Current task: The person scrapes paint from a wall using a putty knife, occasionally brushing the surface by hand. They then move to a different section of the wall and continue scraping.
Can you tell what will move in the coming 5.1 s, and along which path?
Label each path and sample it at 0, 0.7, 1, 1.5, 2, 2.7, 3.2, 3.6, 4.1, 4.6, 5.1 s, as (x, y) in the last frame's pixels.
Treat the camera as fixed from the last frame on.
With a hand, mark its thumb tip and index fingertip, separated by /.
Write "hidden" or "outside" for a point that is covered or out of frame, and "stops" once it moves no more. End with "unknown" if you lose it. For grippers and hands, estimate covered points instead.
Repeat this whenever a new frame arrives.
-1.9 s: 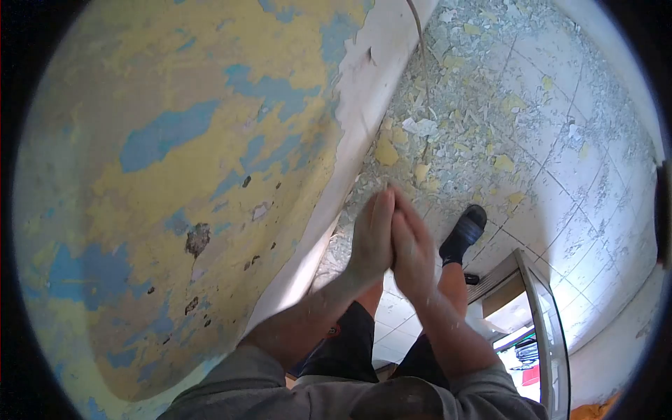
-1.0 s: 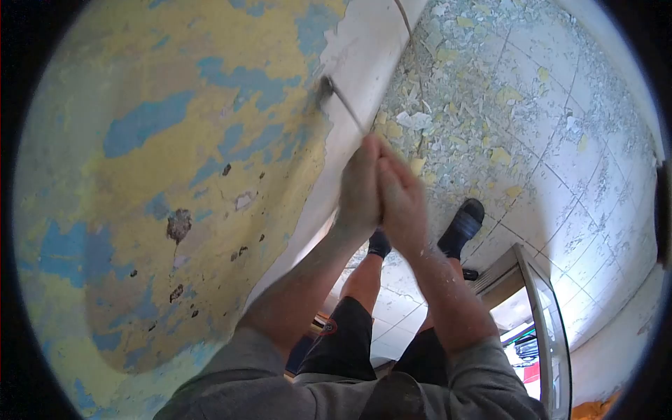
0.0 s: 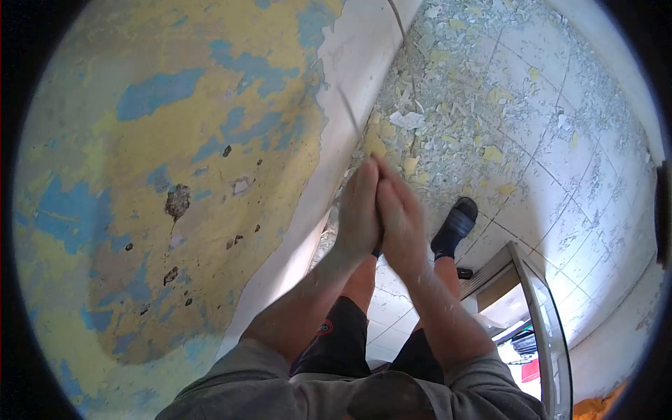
metal putty knife: (368, 150) (366, 73) (348, 67) (364, 68) (377, 111) (367, 61) (370, 92) (338, 150) (346, 121) (351, 148) (346, 157)
left hand: (361, 158)/(386, 166) (362, 86)/(385, 99) (336, 87)/(373, 98) (356, 87)/(382, 102) (369, 113)/(389, 118) (365, 72)/(389, 93) (367, 104)/(393, 118) (334, 165)/(361, 171) (341, 133)/(360, 141) (341, 150)/(361, 151) (340, 168)/(358, 168)
right hand: (383, 175)/(374, 151) (383, 106)/(369, 93) (360, 119)/(355, 102) (376, 110)/(367, 93) (393, 132)/(380, 112) (382, 98)/(367, 82) (387, 126)/(382, 103) (363, 192)/(353, 172) (349, 149)/(337, 147) (360, 169)/(351, 159) (352, 180)/(352, 160)

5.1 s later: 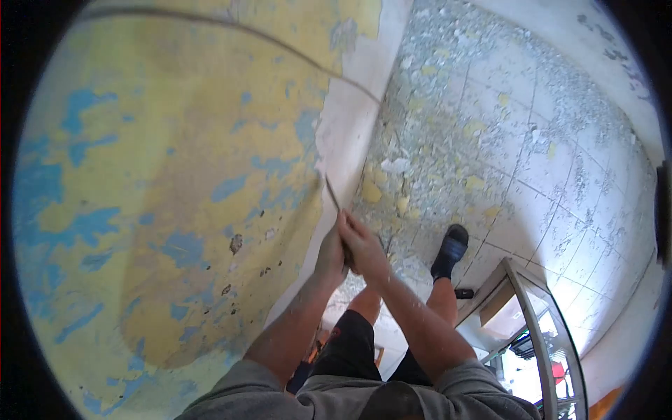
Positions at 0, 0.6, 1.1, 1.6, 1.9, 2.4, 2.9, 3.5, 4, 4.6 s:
metal putty knife: (338, 208) (339, 280) (271, 402) hidden hidden hidden hidden hidden hidden hidden
left hand: (335, 216)/(348, 215) (126, 365)/(103, 326) unknown
right hand: (341, 224)/(342, 210) (355, 319)/(346, 281) outside/(296, 393) unknown

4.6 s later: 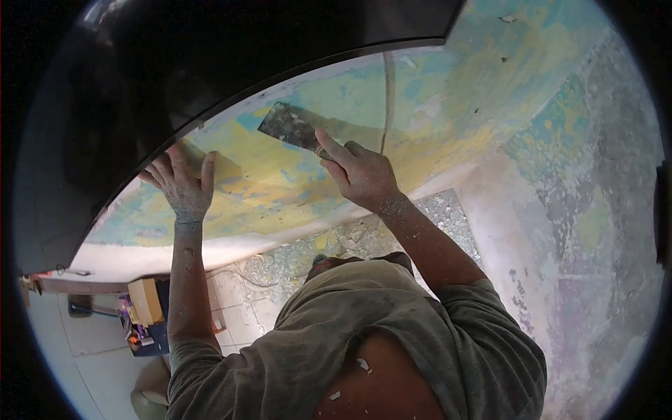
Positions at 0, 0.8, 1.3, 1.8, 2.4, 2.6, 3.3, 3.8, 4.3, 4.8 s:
metal putty knife: (302, 135) (480, 93) (492, 106) (482, 125) (551, 90) (543, 91) (556, 79) (580, 53) (546, 87) (540, 101)
left hand: (207, 155)/(157, 139) (282, 130)/(280, 101) (290, 132)/(288, 100) (435, 153)/(460, 124) (499, 56)/(497, 34) (499, 57)/(490, 37) (497, 56)/(487, 40) stops
right hand: (340, 164)/(335, 133) (460, 125)/(465, 114) (483, 126)/(481, 120) (484, 137)/(485, 131) (544, 107)/(542, 102) (541, 108)/(540, 101) (555, 98)/(560, 87) (575, 74)/(578, 64) (549, 99)/(550, 91) (541, 116)/(537, 110)

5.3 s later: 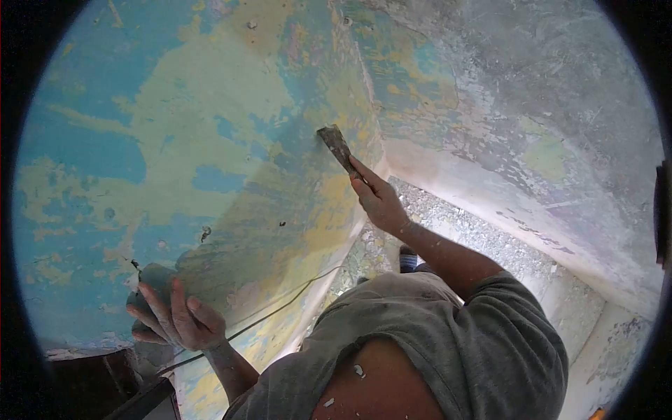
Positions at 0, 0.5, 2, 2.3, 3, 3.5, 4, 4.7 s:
metal putty knife: (342, 155) (333, 169) (228, 194) (213, 218) (127, 185) (148, 45) (248, 263) (288, 236)
left hand: (187, 299)/(173, 275) (186, 297)/(174, 274) (210, 300)/(201, 286) (216, 330)/(209, 320) (209, 356)/(196, 342) (232, 337)/(213, 322) (232, 280)/(243, 258) (304, 325)/(314, 311)
right hand: (351, 188)/(347, 169) (340, 175)/(342, 162) (256, 218)/(233, 183) (241, 226)/(214, 194) (167, 211)/(145, 136) (188, 139)/(192, 85) (280, 269)/(247, 246) (304, 238)/(291, 233)

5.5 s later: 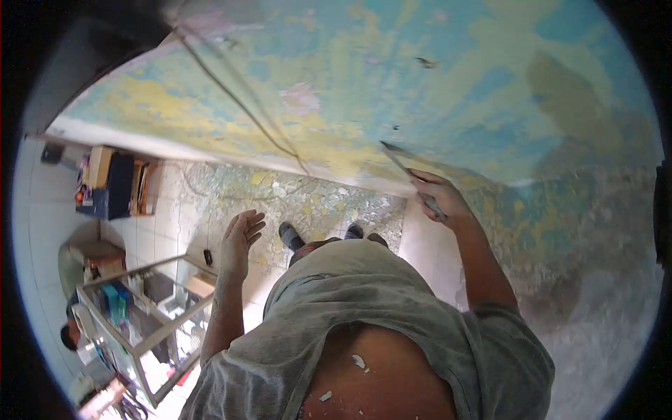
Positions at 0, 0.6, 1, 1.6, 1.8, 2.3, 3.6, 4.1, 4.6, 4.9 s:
metal putty knife: (407, 173) (328, 163) (307, 161) (325, 171) (310, 172) (329, 177) (313, 179) (322, 181) (332, 182) (334, 179)
left hand: (248, 213)/(260, 210) (268, 235)/(280, 234) (253, 247)/(265, 247) (245, 253)/(254, 253) (260, 252)/(269, 253) (300, 236)/(307, 237) (331, 238)/(334, 240) stops
right hand: (405, 175)/(395, 170) (339, 171)/(335, 167) (318, 166)/(317, 164) (321, 176)/(323, 172) (315, 178)/(317, 173) (326, 184)/(329, 178) (312, 184)/(316, 180) (315, 184)/(319, 179) (331, 187)/(337, 181) (333, 186)/(338, 180)

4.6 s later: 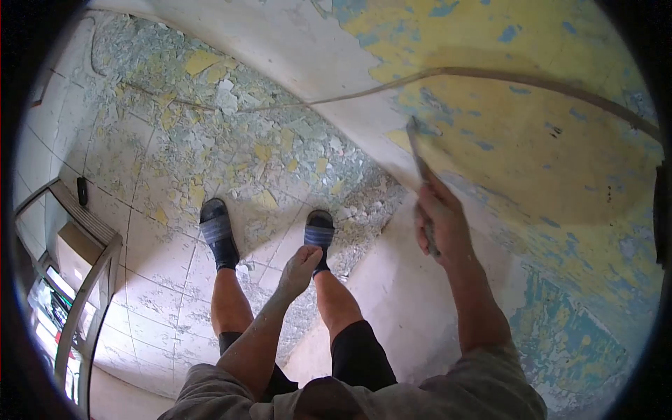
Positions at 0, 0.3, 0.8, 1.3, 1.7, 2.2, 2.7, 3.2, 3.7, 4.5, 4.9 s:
metal putty knife: (423, 176) (427, 170) (412, 171) (364, 149) (409, 213) (411, 199) (395, 168) (398, 163) (383, 155) (408, 143) (423, 140)
right hand: (431, 196)/(427, 177) (427, 191)/(423, 171) (410, 191)/(408, 172) (363, 170)/(361, 145) (414, 231)/(408, 211) (410, 206)/(405, 189) (410, 185)/(402, 171) (405, 178)/(393, 161) (386, 198)/(374, 168) (419, 168)/(404, 137) (441, 167)/(425, 137)

